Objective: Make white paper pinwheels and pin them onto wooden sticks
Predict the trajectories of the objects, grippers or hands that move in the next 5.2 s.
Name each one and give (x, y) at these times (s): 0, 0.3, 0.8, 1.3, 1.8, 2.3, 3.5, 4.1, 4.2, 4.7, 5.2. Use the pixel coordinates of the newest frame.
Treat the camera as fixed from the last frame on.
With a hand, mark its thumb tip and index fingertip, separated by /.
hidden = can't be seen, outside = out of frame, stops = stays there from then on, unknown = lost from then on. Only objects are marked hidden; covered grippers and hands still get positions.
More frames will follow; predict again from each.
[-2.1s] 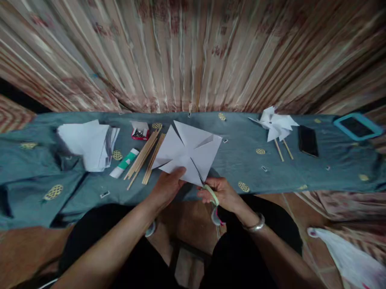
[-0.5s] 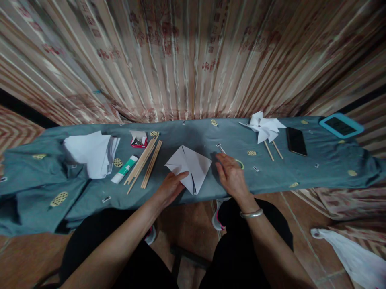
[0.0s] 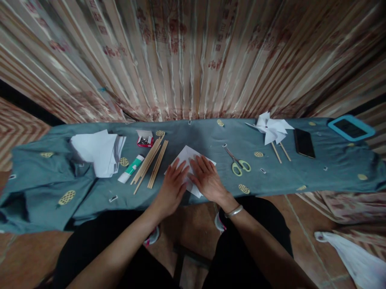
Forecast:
green and white glue stick: (133, 166) (133, 166) (133, 166) (133, 166) (128, 166) (189, 187) (208, 160) (208, 162) (207, 162) (202, 164) (198, 165)
white glue stick cap: (123, 178) (123, 178) (123, 178) (123, 178) (146, 188) (178, 201) hidden hidden hidden hidden hidden
left hand: (186, 182)/(189, 167) (190, 190)/(192, 174) (193, 193)/(193, 176) (161, 174)/(162, 160) (128, 172)/(128, 167) (187, 190)/(192, 199) (193, 187)/(195, 179) stops
right hand: (191, 176)/(191, 161) (191, 175)/(190, 162) (189, 163)/(181, 153) (204, 163)/(203, 152) (206, 164)/(204, 154) (189, 183)/(182, 181) (209, 156)/(208, 157) (206, 160)/(205, 159) (202, 163)/(202, 160) (195, 167)/(196, 162) (192, 168)/(192, 163)

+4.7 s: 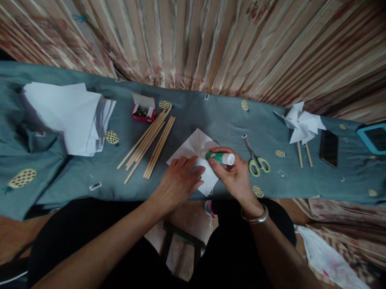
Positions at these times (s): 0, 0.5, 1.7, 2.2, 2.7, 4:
green and white glue stick: (219, 157) (214, 158) (209, 160) (211, 164) (214, 164) (216, 160)
right hand: (209, 160)/(210, 153) (204, 160)/(206, 153) (201, 163)/(200, 158) (203, 167)/(202, 160) (206, 168)/(205, 160) (208, 164)/(207, 156)

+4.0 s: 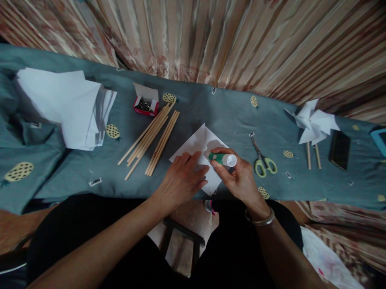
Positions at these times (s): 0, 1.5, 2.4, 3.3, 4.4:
green and white glue stick: (222, 159) (220, 162) (241, 159) (224, 173) (208, 184)
white glue stick cap: hidden hidden (190, 164) (197, 173) hidden
left hand: (205, 181)/(207, 170) (204, 180)/(207, 168) (199, 170)/(201, 150) (194, 180)/(209, 154) (201, 190)/(212, 175)
right hand: (213, 162)/(213, 154) (212, 166)/(210, 158) (251, 152)/(238, 149) (225, 173)/(221, 166) (201, 188)/(200, 191)

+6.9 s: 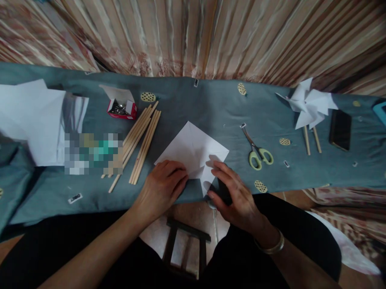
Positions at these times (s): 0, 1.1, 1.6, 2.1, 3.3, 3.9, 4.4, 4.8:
white paper square with diagonal cuts: (194, 156) (193, 153) (192, 154) (192, 153) (193, 153) (195, 154) (197, 154) (202, 160)
left hand: (186, 176)/(187, 177) (184, 174)/(185, 177) (185, 173)/(185, 176) (188, 175)/(191, 170) (189, 178)/(192, 171) (189, 178)/(191, 173) (185, 177)/(193, 168) (176, 162)/(187, 158)
right hand: (212, 191)/(211, 169) (200, 188)/(195, 168) (199, 187)/(193, 166) (202, 182)/(193, 166) (200, 173)/(190, 160) (213, 149)/(211, 135) (224, 150)/(223, 139) (229, 173)/(227, 162)

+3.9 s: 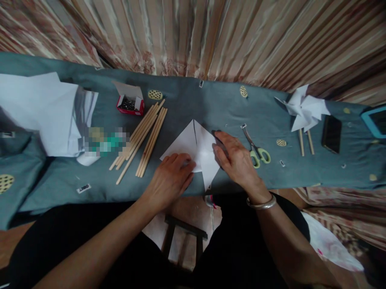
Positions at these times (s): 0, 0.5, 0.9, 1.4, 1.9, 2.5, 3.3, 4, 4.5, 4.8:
white paper square with diagonal cuts: (197, 151) (199, 151) (205, 157) (200, 157) (197, 155) stops
left hand: (192, 173)/(194, 168) (189, 171)/(196, 164) (181, 157)/(190, 154) (198, 189)/(196, 184) (193, 186)/(194, 185) (194, 186)/(201, 178) stops
right hand: (216, 147)/(214, 133) (225, 148)/(224, 138) (230, 169)/(227, 159) (226, 180)/(214, 167) (218, 181)/(209, 173) (206, 172)/(205, 173) (205, 174)/(200, 172) (204, 174)/(199, 170) (206, 174)/(196, 166) (206, 173)/(192, 160)

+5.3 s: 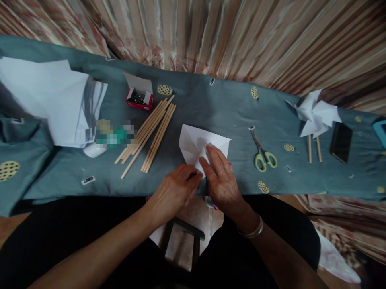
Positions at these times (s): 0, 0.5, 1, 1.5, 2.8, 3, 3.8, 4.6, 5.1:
white paper square with diagonal cuts: (203, 150) (203, 151) (204, 154) (209, 156) (211, 159) stops
left hand: (199, 182)/(203, 180) (198, 182)/(202, 183) (196, 181)/(200, 178) (186, 159)/(193, 156) (206, 187)/(204, 189) (206, 189)/(204, 190) (210, 194)/(220, 186) (210, 192)/(217, 188) (210, 191)/(215, 186)
right hand: (207, 172)/(197, 159) (216, 166)/(205, 150) (218, 139)/(216, 131) (231, 159)/(230, 154) (237, 182)/(229, 173) (235, 185)/(227, 179) (222, 174)/(216, 173) (218, 170)/(216, 167) (217, 169)/(214, 168)

